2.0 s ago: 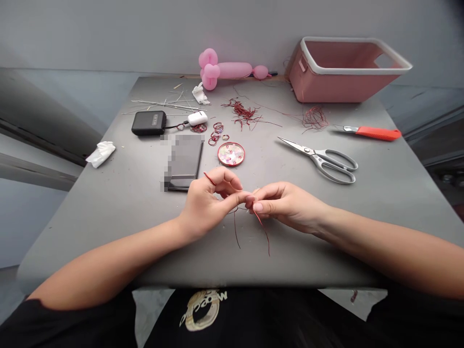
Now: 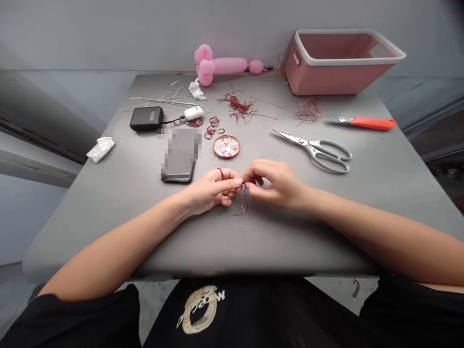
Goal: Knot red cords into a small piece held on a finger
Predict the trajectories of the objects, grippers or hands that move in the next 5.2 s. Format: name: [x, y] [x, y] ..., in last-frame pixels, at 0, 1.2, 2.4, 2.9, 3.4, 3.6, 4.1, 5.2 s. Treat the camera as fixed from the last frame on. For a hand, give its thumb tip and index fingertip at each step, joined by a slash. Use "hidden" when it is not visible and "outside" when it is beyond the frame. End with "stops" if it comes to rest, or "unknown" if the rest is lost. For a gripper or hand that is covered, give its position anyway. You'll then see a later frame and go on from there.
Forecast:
red knotted cord piece with bead: [244, 189] [237, 179] [231, 177] [243, 193] [243, 191] [246, 201] [242, 189] [245, 200]
left hand: [249, 183]/[238, 187] [233, 189]/[242, 188] [232, 170]/[231, 170] [243, 191]/[247, 184] [247, 194]/[243, 187] [252, 201]/[249, 194] [247, 190]/[239, 183] [252, 195]/[242, 204]
right hand: [245, 187]/[247, 188] [246, 187]/[243, 192] [242, 192]/[236, 191] [239, 197]/[244, 191] [243, 194]/[249, 196] [250, 198]/[256, 203] [247, 184]/[245, 186] [248, 194]/[249, 198]

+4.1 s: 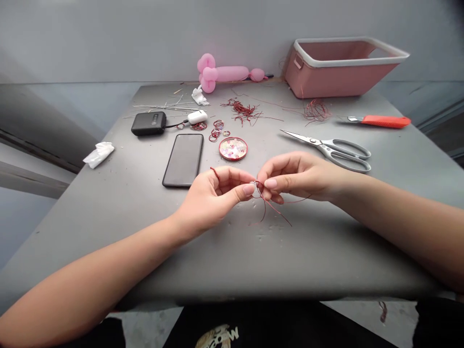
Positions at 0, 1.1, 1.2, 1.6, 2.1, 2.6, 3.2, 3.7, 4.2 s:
red knotted cord piece with bead: [258, 189] [263, 203] [264, 204] [285, 243] [276, 225] [259, 196] [252, 183] [257, 183] [247, 182]
left hand: [267, 189]/[255, 183] [273, 195]/[259, 207] [274, 195]/[260, 212] [292, 252]/[280, 252] [281, 231]/[277, 241] [254, 202]/[248, 205] [243, 188]/[246, 182] [264, 190]/[257, 184] [246, 170]/[240, 171]
right hand: [265, 183]/[260, 186] [264, 196]/[265, 201] [269, 191]/[274, 202] [292, 192]/[294, 206] [279, 199]/[291, 213] [274, 204]/[276, 210] [266, 195]/[263, 205] [271, 192]/[262, 201] [264, 201]/[267, 209]

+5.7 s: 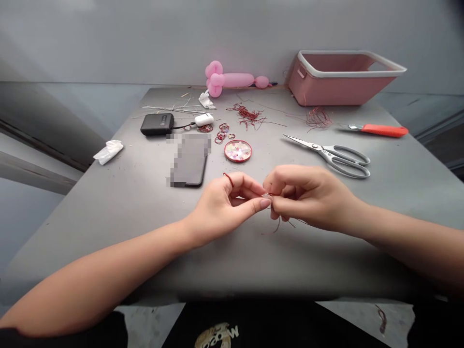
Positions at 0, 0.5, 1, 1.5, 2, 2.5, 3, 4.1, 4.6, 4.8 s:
red knotted cord piece with bead: [270, 200] [267, 192] [266, 194] [268, 207] [276, 197] [253, 192] [253, 192] [261, 193] stops
left hand: [277, 207]/[263, 197] [267, 189]/[255, 185] [270, 190]/[258, 185] [274, 205]/[266, 220] [268, 209]/[272, 212] [254, 202]/[252, 203] [248, 193]/[249, 196] [261, 200]/[256, 198] [264, 197]/[259, 196] [264, 197]/[259, 197]
right hand: [268, 204]/[281, 208] [269, 188]/[266, 191] [266, 196]/[265, 200] [271, 201]/[276, 207] [282, 189]/[281, 199] [274, 203]/[268, 216] [262, 199]/[256, 201] [269, 194]/[260, 202] [271, 196]/[266, 193] [273, 193]/[266, 199]

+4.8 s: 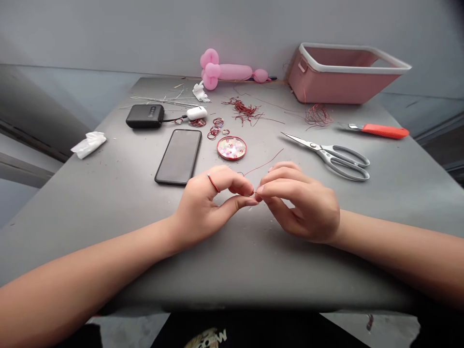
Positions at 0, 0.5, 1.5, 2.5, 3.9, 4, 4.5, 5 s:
red knotted cord piece with bead: [254, 192] [251, 184] [251, 204] [251, 197] [251, 208] [251, 211] [249, 209] [251, 200]
left hand: [255, 199]/[249, 199] [255, 191]/[247, 188] [260, 202]/[240, 191] [256, 195]/[247, 190] [254, 195]/[239, 209] [262, 194]/[242, 209] [264, 193]/[238, 207] [257, 193]/[249, 187]
right hand: [265, 195]/[257, 203] [262, 189]/[254, 195] [251, 199]/[253, 203] [249, 201]/[253, 196] [248, 206]/[256, 213] [247, 208]/[261, 211] [246, 213]/[260, 209] [248, 202]/[264, 202]

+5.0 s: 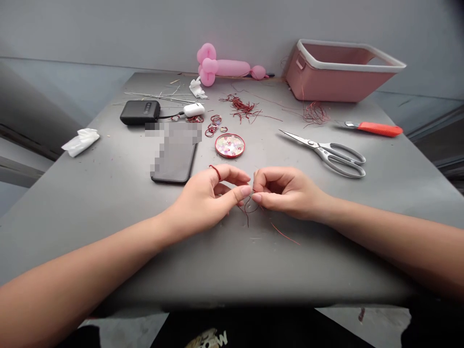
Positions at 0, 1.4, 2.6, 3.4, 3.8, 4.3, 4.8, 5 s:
red knotted cord piece with bead: [251, 198] [249, 187] [258, 201] [251, 193] [254, 195] [255, 204] [251, 191] [253, 190]
left hand: [257, 191]/[248, 185] [251, 181]/[243, 180] [257, 201]/[252, 201] [254, 190]/[246, 188] [257, 189]/[248, 192] [254, 206]/[247, 207] [244, 189]/[243, 193] [245, 188]/[245, 192]
right hand: [248, 201]/[264, 200] [253, 183]/[252, 186] [262, 191]/[265, 200] [258, 187]/[254, 188] [262, 181]/[256, 190] [263, 182]/[259, 192] [266, 196]/[271, 211] [267, 201]/[264, 213]

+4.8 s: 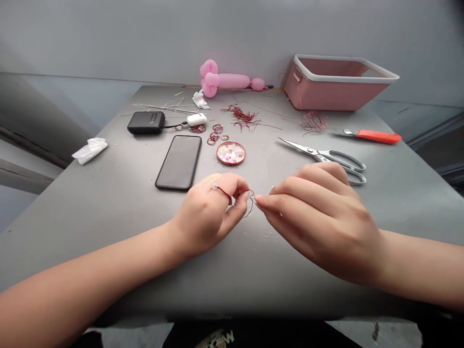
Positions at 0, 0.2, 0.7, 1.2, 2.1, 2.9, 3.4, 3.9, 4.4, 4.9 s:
red knotted cord piece with bead: [252, 198] [254, 197] [250, 201] [254, 199] [250, 193] [260, 207] [243, 209] [255, 211] [264, 209] [264, 210]
left hand: [245, 196]/[244, 200] [246, 194]/[246, 199] [248, 196]/[246, 197] [251, 198]/[251, 199] [250, 189]/[245, 189] [260, 207]/[252, 209] [255, 202]/[248, 206] [254, 224]/[251, 219] [261, 210]/[262, 218] [253, 214]/[260, 224]
right hand: [266, 203]/[271, 217] [267, 208]/[265, 220] [265, 211]/[257, 214] [248, 208]/[255, 206] [255, 184]/[252, 201] [262, 201]/[263, 209] [266, 194]/[253, 193] [256, 199]/[254, 205] [269, 183]/[266, 195] [284, 206]/[283, 224]

